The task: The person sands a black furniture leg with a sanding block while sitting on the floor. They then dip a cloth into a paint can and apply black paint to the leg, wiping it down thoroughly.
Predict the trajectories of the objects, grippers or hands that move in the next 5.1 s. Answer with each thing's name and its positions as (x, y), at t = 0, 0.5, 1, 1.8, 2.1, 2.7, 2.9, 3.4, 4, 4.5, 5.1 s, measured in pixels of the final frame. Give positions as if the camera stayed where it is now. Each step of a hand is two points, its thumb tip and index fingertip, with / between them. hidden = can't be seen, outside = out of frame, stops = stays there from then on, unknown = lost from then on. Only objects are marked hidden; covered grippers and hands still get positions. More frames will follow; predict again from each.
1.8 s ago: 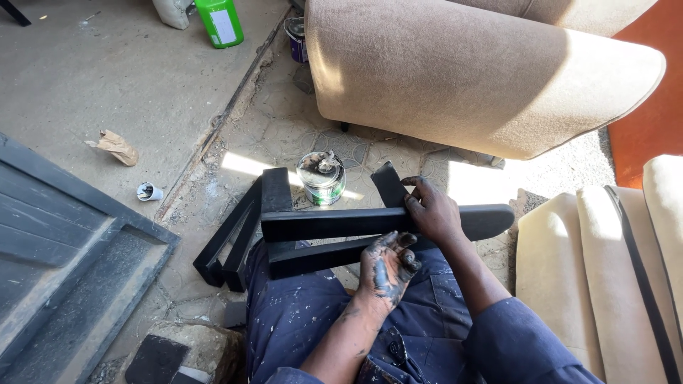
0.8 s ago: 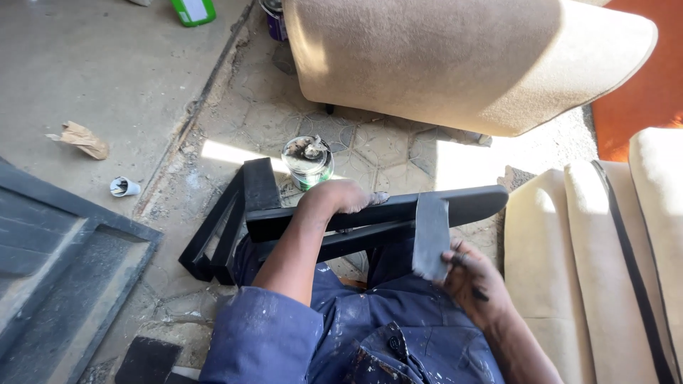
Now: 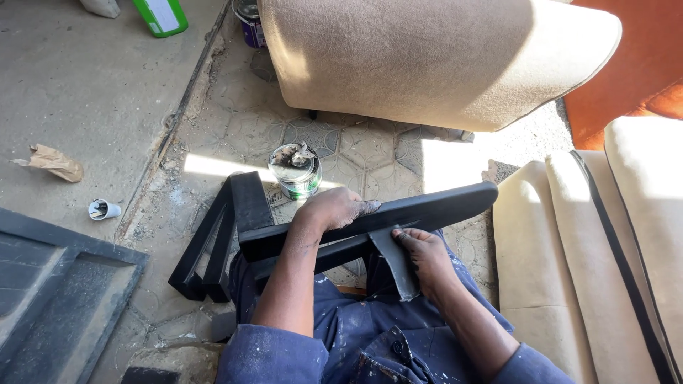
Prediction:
left hand: (363, 209)/(363, 220) (377, 209)/(365, 221) (378, 210)/(364, 222) (376, 217)/(377, 221) (368, 207)/(372, 217) (379, 220)/(384, 225) (381, 217)/(388, 226) (383, 209)/(391, 223) (378, 217)/(385, 216) (362, 211)/(364, 212) (378, 207)/(384, 213)
right hand: (392, 231)/(393, 239) (408, 228)/(406, 232) (391, 230)/(393, 234) (394, 232)/(407, 234) (395, 242)/(401, 249) (403, 242)/(403, 250) (407, 240)/(406, 248) (408, 238)/(408, 246) (402, 243)/(404, 247) (393, 246)/(398, 254) (395, 245)/(396, 255)

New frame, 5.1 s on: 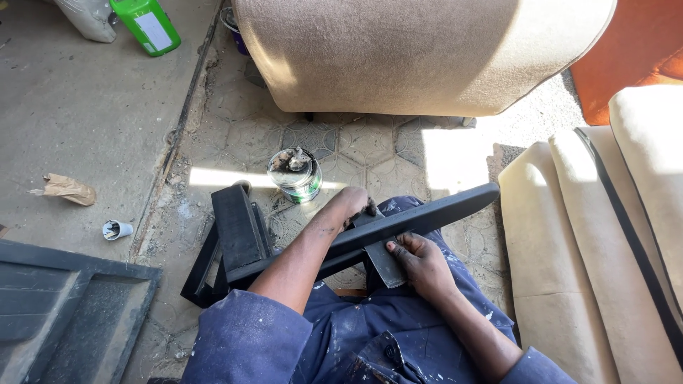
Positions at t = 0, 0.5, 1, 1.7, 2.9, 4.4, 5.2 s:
dark gray sandpaper strip: (381, 255) (387, 249) (391, 248) (384, 248) (396, 245) (391, 248) (384, 245)
right hand: (385, 246)/(388, 256) (398, 240)/(396, 248) (403, 237)/(401, 244) (394, 242)/(393, 247) (410, 235)/(407, 239) (401, 235)/(397, 250) (389, 242)/(395, 255)

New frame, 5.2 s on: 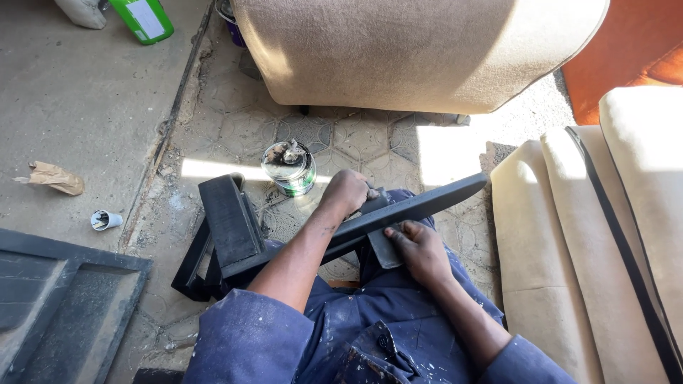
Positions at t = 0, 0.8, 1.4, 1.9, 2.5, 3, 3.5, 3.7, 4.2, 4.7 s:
dark gray sandpaper strip: (381, 237) (386, 236) (374, 229) (389, 225) (388, 230) (372, 216) (379, 214) (384, 216) (379, 218) (377, 220)
left hand: (363, 192)/(373, 192) (352, 200)/(361, 205) (358, 185)/(362, 191) (372, 185)/(380, 191) (375, 188)/(379, 195) (362, 177)/(364, 187) (366, 181)/(364, 191) (371, 183)/(368, 191) (366, 178)/(366, 190) (361, 179)/(365, 188)
right hand: (387, 234)/(392, 247) (395, 231)/(395, 243) (391, 231)/(389, 236) (409, 223)/(406, 226) (406, 226)/(403, 230) (387, 229)/(387, 233) (399, 223)/(396, 227) (407, 218)/(402, 227) (401, 225)/(400, 232) (396, 225)/(395, 231)

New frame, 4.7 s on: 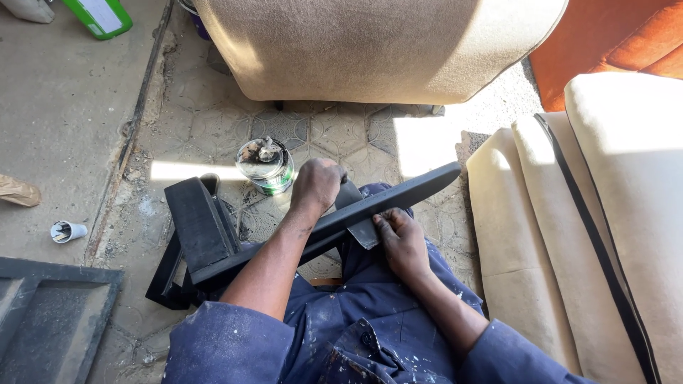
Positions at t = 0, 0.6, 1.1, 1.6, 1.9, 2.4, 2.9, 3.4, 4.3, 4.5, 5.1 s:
dark gray sandpaper strip: (356, 215) (372, 220) (361, 216) (358, 220) (359, 218) (385, 229) (407, 233) (442, 181) (351, 163) (332, 172) (338, 170)
left hand: (339, 175)/(344, 183) (354, 185)/(356, 196) (346, 177)/(351, 186) (341, 178)/(346, 189) (344, 177)/(350, 188) (358, 194)/(354, 204) (351, 200)/(351, 208) (376, 205)/(361, 213) (334, 235)/(338, 201) (327, 245)/(328, 204) (237, 271)/(204, 233)
right hand: (376, 220)/(376, 226) (391, 214)/(387, 223) (378, 224)/(377, 225) (374, 228)/(374, 226) (376, 229)/(375, 226) (404, 225)/(404, 225) (435, 223)/(437, 228) (474, 205)/(477, 193) (367, 233)/(356, 190) (355, 228)/(344, 190) (355, 222)/(347, 191)

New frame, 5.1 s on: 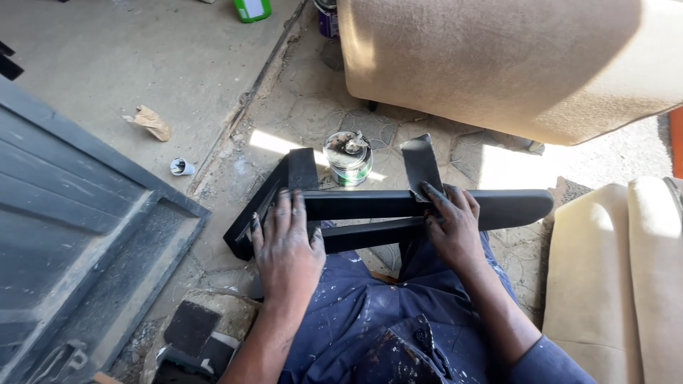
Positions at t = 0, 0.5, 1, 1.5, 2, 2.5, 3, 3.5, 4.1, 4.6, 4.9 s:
black V-shaped wooden furniture leg: (382, 211) (392, 210) (393, 211) (395, 210) (395, 213) (397, 214) (398, 200) (405, 208) (398, 209) (392, 207) (393, 202)
dark gray sandpaper strip: (422, 167) (422, 168) (418, 176) (464, 236) (387, 238) (474, 201) (454, 185) (366, 188) (525, 192) (477, 186) (514, 182)
left hand: (314, 234)/(296, 194) (357, 221)/(356, 196) (349, 207)/(348, 193) (357, 193)/(346, 202) (352, 194)/(343, 202) (346, 193)/(345, 196) (352, 147)/(347, 161) (333, 117)/(364, 142) (356, 186)/(352, 173) (351, 178)/(345, 187) (376, 176)/(357, 197)
right hand: (426, 220)/(426, 189) (429, 219)/(426, 187) (430, 206)/(424, 188) (469, 227)/(478, 224) (379, 245)/(386, 242) (500, 185)/(500, 184) (470, 152)/(472, 154) (351, 205)/(344, 190) (506, 215)/(500, 174) (463, 200)/(447, 176) (495, 199)/(483, 172)

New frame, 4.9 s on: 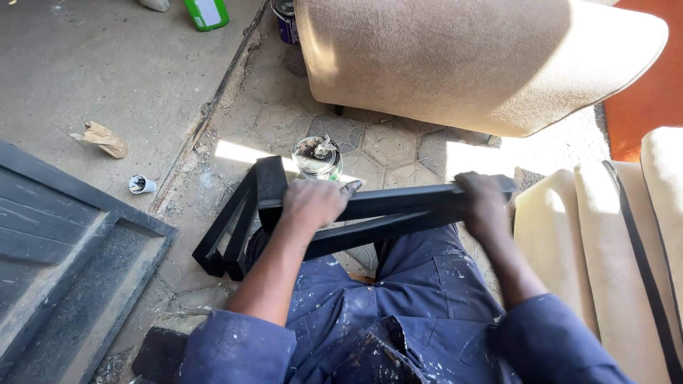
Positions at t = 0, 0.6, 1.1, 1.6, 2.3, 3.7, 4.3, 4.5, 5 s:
black V-shaped wooden furniture leg: (369, 211) (370, 209) (348, 224) (346, 210) (344, 212) (344, 218) (343, 218) (342, 217) (338, 214)
dark gray sandpaper strip: (486, 187) (496, 184) (422, 200) (414, 198) stops
left hand: (351, 186)/(333, 207) (362, 197)/(338, 208) (316, 208)/(310, 215) (356, 205)/(332, 180) (333, 233)/(321, 213) (367, 232)/(361, 218) (308, 243)/(309, 219) (271, 246)/(269, 216) (243, 235)/(226, 217)
right hand: (468, 204)/(456, 177) (491, 196)/(469, 175) (422, 212)/(408, 192) (406, 201)/(400, 190) (406, 201)/(399, 193) (409, 206)/(402, 195) stops

